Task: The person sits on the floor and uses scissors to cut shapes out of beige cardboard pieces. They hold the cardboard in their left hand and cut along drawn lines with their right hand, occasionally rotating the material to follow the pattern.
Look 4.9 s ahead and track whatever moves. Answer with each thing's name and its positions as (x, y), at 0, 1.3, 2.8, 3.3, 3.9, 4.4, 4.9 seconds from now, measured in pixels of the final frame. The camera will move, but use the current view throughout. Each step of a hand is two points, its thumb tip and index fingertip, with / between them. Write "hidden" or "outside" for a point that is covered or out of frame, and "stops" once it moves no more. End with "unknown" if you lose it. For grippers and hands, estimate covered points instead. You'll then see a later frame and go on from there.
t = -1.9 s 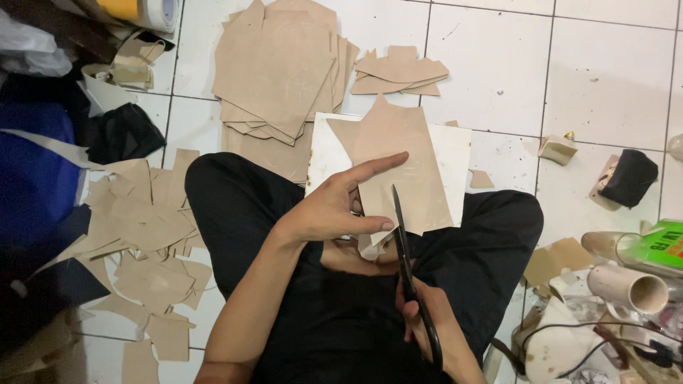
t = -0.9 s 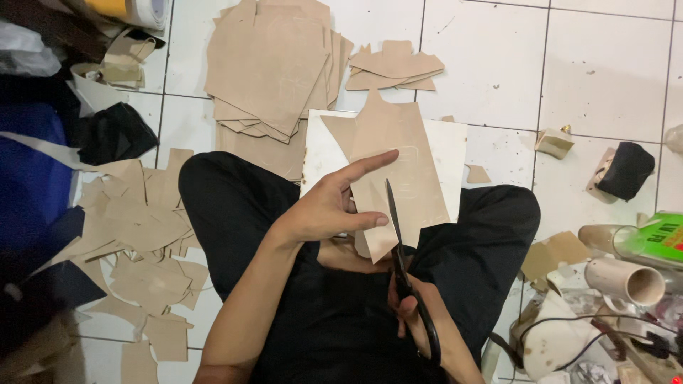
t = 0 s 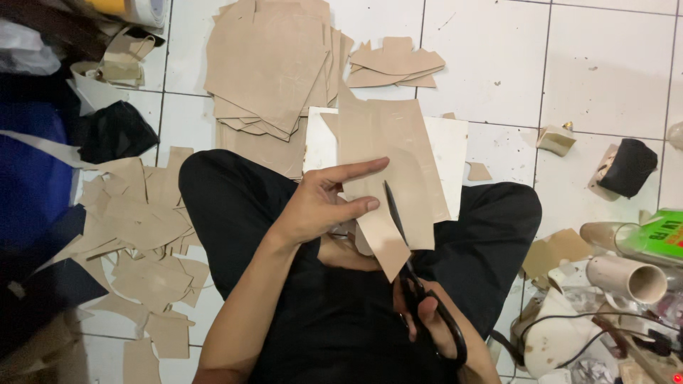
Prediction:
large black scissors: (411, 275) (427, 258) (421, 248) (419, 251) (409, 264) (409, 266) (412, 261)
beige cardboard piece with T-shaped pattern: (384, 187) (393, 193) (390, 204) (371, 192) (367, 172) (366, 171) (372, 179)
left hand: (377, 205)/(382, 164) (395, 212)/(392, 183) (391, 223)/(389, 190) (363, 203)/(364, 164) (374, 179)/(358, 141) (375, 177)/(362, 140) (383, 191)/(374, 154)
right hand: (436, 303)/(402, 319) (428, 281)/(404, 297) (424, 271)/(395, 281) (420, 278)/(400, 298) (411, 294)/(399, 307) (400, 284)/(405, 304) (412, 289)/(398, 301)

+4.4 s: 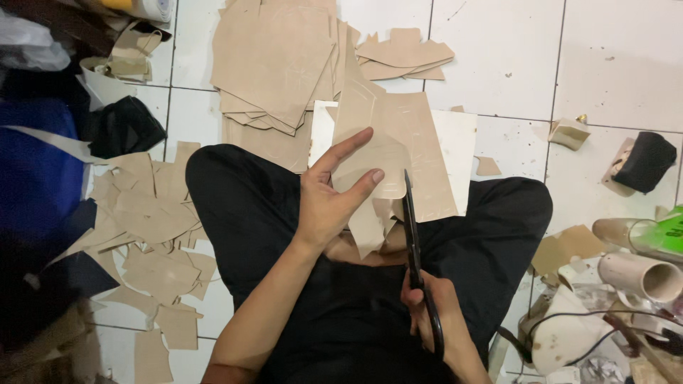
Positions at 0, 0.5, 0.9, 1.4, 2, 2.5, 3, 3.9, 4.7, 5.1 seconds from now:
large black scissors: (415, 261) (418, 256) (418, 255) (421, 244) (423, 257) (420, 270) (418, 275) (422, 267) (429, 265) (432, 267)
beige cardboard piece with T-shaped pattern: (371, 165) (377, 174) (376, 178) (381, 180) (384, 173) (385, 173) (385, 179) (393, 185) (398, 205) (412, 213)
left hand: (380, 171)/(367, 133) (388, 186)/(380, 149) (390, 186)/(378, 147) (395, 202)/(383, 154) (385, 188)/(389, 129) (378, 195)/(409, 137) (374, 196)/(419, 148) (392, 193)/(424, 154) (399, 194)/(413, 162) (407, 196)/(414, 151)
right hand: (405, 279)/(411, 300) (417, 284)/(403, 297) (408, 279)/(407, 293) (421, 272)/(402, 290) (429, 288)/(412, 301) (429, 305)/(421, 313) (425, 311)/(426, 323) (438, 302)/(424, 311) (458, 296)/(425, 310) (451, 285)/(424, 322)

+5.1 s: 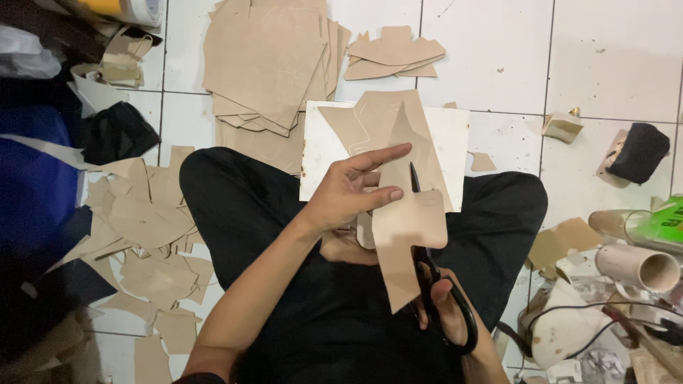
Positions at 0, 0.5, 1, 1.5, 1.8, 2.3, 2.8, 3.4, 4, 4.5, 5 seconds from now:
large black scissors: (427, 265) (428, 270) (424, 271) (425, 264) (416, 248) (417, 236) (417, 237) (462, 233) (459, 235) (457, 231) (474, 239)
beige cardboard piece with T-shaped pattern: (406, 211) (411, 208) (412, 206) (414, 211) (388, 211) (367, 217) (367, 217) (418, 89) (414, 18) stops
left hand: (400, 194)/(406, 149) (403, 196)/(400, 152) (402, 195)/(398, 153) (406, 207)/(404, 162) (381, 180)/(391, 150) (369, 190)/(407, 180) (368, 192)/(404, 184) (393, 92)/(375, 59) (361, 136)/(318, 107) (409, 172)/(389, 134) (428, 133)/(429, 139)
right hand: (446, 281)/(421, 320) (422, 282)/(406, 296) (407, 275)/(400, 288) (405, 257)/(401, 274) (406, 260)/(403, 274) (416, 267)/(400, 265) (418, 268)/(415, 275) (462, 250)/(444, 278) (455, 257)/(438, 269) (452, 247)/(435, 263) (471, 255)/(446, 264)

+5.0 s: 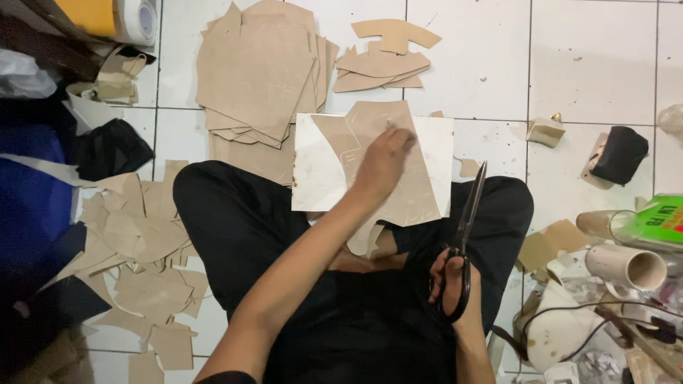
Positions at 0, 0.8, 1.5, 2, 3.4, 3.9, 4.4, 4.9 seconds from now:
large black scissors: (461, 243) (440, 251) (451, 240) (458, 236) (407, 274) stops
large beige cardboard sheet with drawn lines: (390, 169) (381, 161) (378, 159) (374, 207) (367, 154) (373, 154) (380, 161) (380, 177)
small beige cardboard scrap: (397, 130) (470, 80) stops
left hand: (414, 142)/(415, 147) (378, 199)/(350, 186) (351, 194)/(350, 187) (367, 202)/(385, 199) (363, 197)/(369, 168) (366, 200)/(372, 168) (375, 195)/(375, 161) (379, 209)/(382, 180)
right hand: (458, 258)/(435, 268) (433, 271)/(419, 282) (446, 260)/(423, 268) (405, 241)/(410, 241) (410, 310)/(386, 295) (410, 312)/(397, 305) (403, 307)/(395, 310) (393, 289)/(397, 306)

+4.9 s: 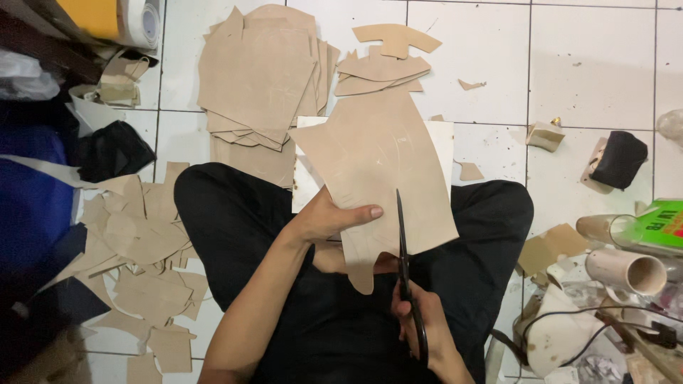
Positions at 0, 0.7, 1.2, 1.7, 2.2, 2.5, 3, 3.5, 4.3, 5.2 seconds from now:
large black scissors: (406, 272) (404, 265) (401, 263) (404, 239) (408, 211) (407, 205) (411, 191) (480, 188) (403, 253) (404, 251)
large beige cardboard sheet with drawn lines: (379, 179) (376, 190) (366, 207) (370, 185) (374, 174) (374, 174) (368, 185) (353, 221) (350, 167) (353, 168)
left hand: (379, 211)/(382, 182) (378, 226)/(384, 192) (365, 188)/(363, 169) (370, 160)/(367, 138) (390, 157)/(385, 139) (390, 155)/(386, 138) (394, 159)/(388, 146) (315, 156)/(346, 180) (368, 178)/(359, 157) (376, 183)/(368, 162)
right hand: (392, 292)/(396, 309) (399, 288)/(394, 302) (403, 294)/(382, 299) (400, 264)/(402, 280) (405, 224)/(397, 250) (402, 219)/(398, 246) (405, 201)/(400, 231) (433, 210)/(444, 200) (394, 277)/(379, 256) (393, 267)/(398, 286)

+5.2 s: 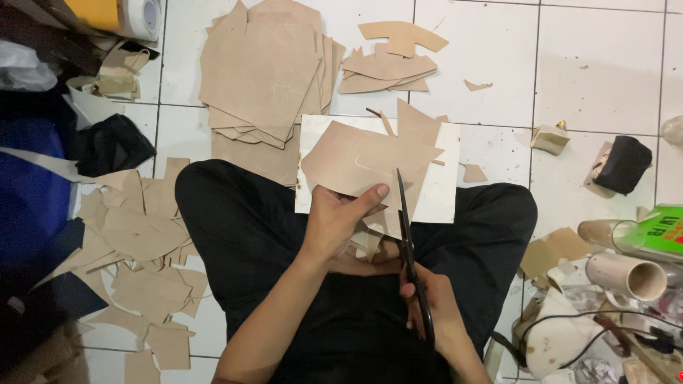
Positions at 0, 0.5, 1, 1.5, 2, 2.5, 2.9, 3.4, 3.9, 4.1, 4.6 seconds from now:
large black scissors: (409, 254) (405, 275) (403, 271) (405, 273) (404, 273) (405, 271) (401, 269) (408, 269) (414, 277) (412, 280) (420, 276)
large beige cardboard sheet with drawn lines: (361, 171) (387, 165) (396, 179) (397, 179) (396, 182) (393, 180) (386, 175) (392, 186) (389, 196) (385, 194) (393, 196)
left hand: (384, 187)/(376, 165) (376, 198)/(371, 138) (382, 214)/(386, 144) (383, 215)/(386, 145) (382, 216)/(385, 146) (382, 214)/(383, 144) (376, 201)/(379, 143) (389, 220)/(388, 151) (374, 195)/(373, 176) (371, 201)/(379, 166) (374, 199)/(375, 174)
right hand: (397, 270)/(401, 289) (419, 313)/(390, 310) (413, 307)/(383, 299) (413, 314)/(383, 297) (410, 313)/(385, 299) (389, 290)/(399, 308) (412, 312)/(398, 313) (418, 300)/(394, 312) (432, 303)/(402, 331) (439, 316)/(405, 323) (438, 307)/(416, 262)

